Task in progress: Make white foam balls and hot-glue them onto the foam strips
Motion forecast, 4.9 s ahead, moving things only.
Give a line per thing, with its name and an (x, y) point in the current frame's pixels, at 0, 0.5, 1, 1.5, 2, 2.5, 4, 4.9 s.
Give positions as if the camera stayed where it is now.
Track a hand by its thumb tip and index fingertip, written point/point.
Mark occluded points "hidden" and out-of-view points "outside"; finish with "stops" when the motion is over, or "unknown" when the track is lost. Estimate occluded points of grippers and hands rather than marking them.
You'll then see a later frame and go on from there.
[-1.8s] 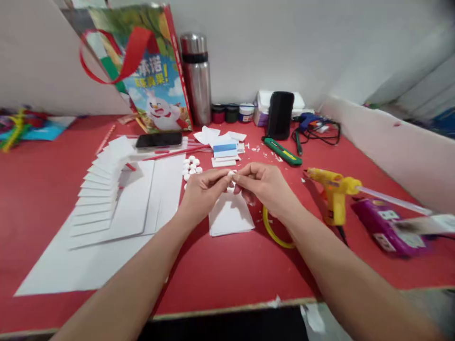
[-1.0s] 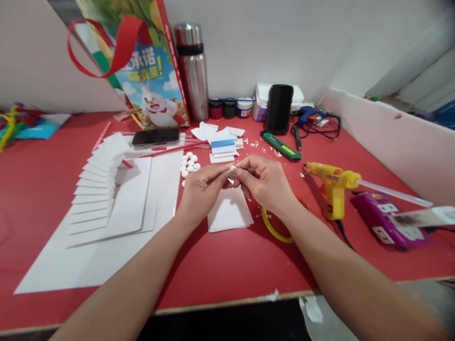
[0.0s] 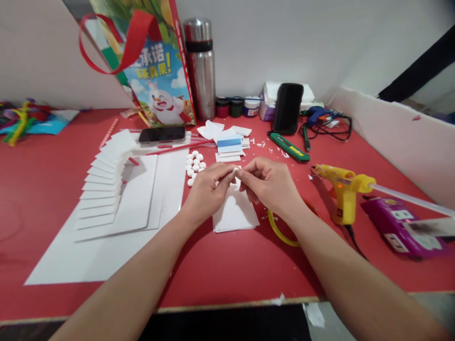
left hand: (236, 172)/(241, 180) (231, 172)/(241, 171) (236, 171)/(240, 176) (238, 173)/(244, 169) (232, 168)/(237, 169) (232, 169)/(237, 171) (230, 169)/(239, 167) (238, 172)/(242, 168)
right hand: (230, 170)/(244, 180) (235, 164)/(231, 174) (231, 167)/(241, 184) (236, 170)/(236, 180) (239, 158)/(236, 177) (231, 170)/(235, 182) (230, 170)/(227, 168) (238, 171)/(242, 181)

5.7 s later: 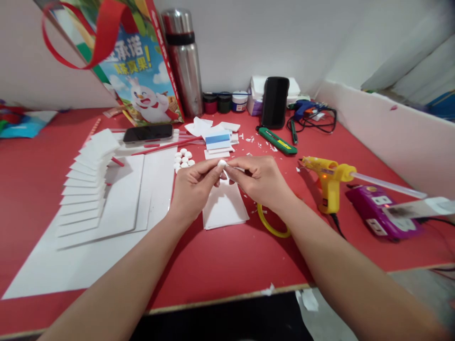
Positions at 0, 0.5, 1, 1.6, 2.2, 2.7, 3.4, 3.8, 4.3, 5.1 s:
right hand: (226, 168)/(226, 181) (226, 167)/(228, 178) (225, 167)/(229, 178) (234, 152)/(226, 167) (223, 163)/(230, 178) (223, 164)/(232, 174) (221, 161)/(229, 172) (226, 164)/(231, 174) (225, 169)/(228, 177) (221, 169)/(228, 169)

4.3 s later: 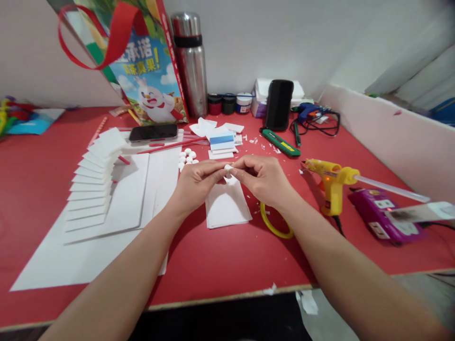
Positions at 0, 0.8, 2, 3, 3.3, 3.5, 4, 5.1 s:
left hand: (234, 171)/(236, 171) (228, 167)/(231, 167) (228, 165)/(233, 160) (225, 166)/(232, 161) (227, 169)/(234, 166) (229, 169)/(233, 166) (230, 167)/(232, 164) (230, 170)/(238, 165)
right hand: (230, 170)/(232, 178) (225, 169)/(233, 169) (231, 166)/(232, 174) (235, 154)/(229, 167) (232, 163)/(233, 173) (231, 168)/(229, 172) (228, 166)/(236, 180) (233, 169)/(234, 180)

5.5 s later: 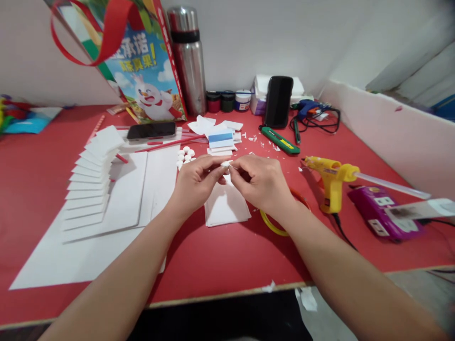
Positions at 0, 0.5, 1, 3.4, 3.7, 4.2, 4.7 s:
white foam piece wound into a ball: (227, 165) (220, 157) (218, 160) (221, 159) (218, 157) (208, 150) (213, 152)
yellow hot glue gun: (332, 174) (332, 174) (332, 174) hidden (356, 178) (277, 152) (268, 166)
left hand: (230, 167)/(237, 162) (220, 159)/(218, 160) (218, 162)/(213, 162) (224, 161)/(223, 157) (220, 157)/(220, 157) (211, 150)/(210, 152) (216, 153)/(214, 152)
right hand: (234, 168)/(233, 180) (239, 157)/(239, 164) (229, 166)/(229, 169) unknown

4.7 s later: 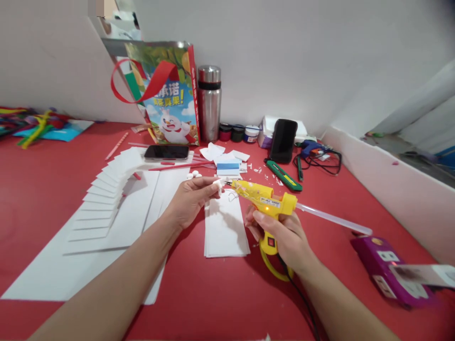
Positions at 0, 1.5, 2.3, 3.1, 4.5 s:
left hand: (222, 186)/(220, 183) (222, 187)/(221, 186) (220, 188)/(220, 188) (218, 185)/(216, 188) (219, 186)/(216, 192)
right hand: (254, 213)/(251, 225) (250, 212)/(255, 230) stops

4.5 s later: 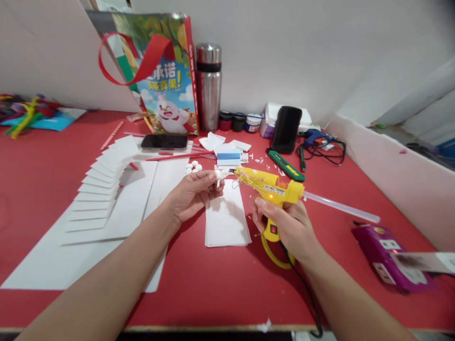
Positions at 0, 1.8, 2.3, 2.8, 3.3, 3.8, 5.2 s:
white foam piece wound into a ball: (221, 174) (229, 182) (227, 178) (230, 185) stops
yellow hot glue gun: (274, 190) (337, 210) stops
left hand: (220, 175)/(217, 181) (229, 184)/(230, 182) (229, 180)/(229, 178) (232, 187)/(232, 186) (233, 189)/(233, 186) (232, 189)/(233, 186) (232, 188)/(229, 184)
right hand: (257, 199)/(261, 221) (335, 263)/(328, 249) (244, 176)/(239, 180) (239, 182)/(241, 184) (241, 185)/(243, 185) (240, 184)/(241, 186) (236, 185)/(236, 191)

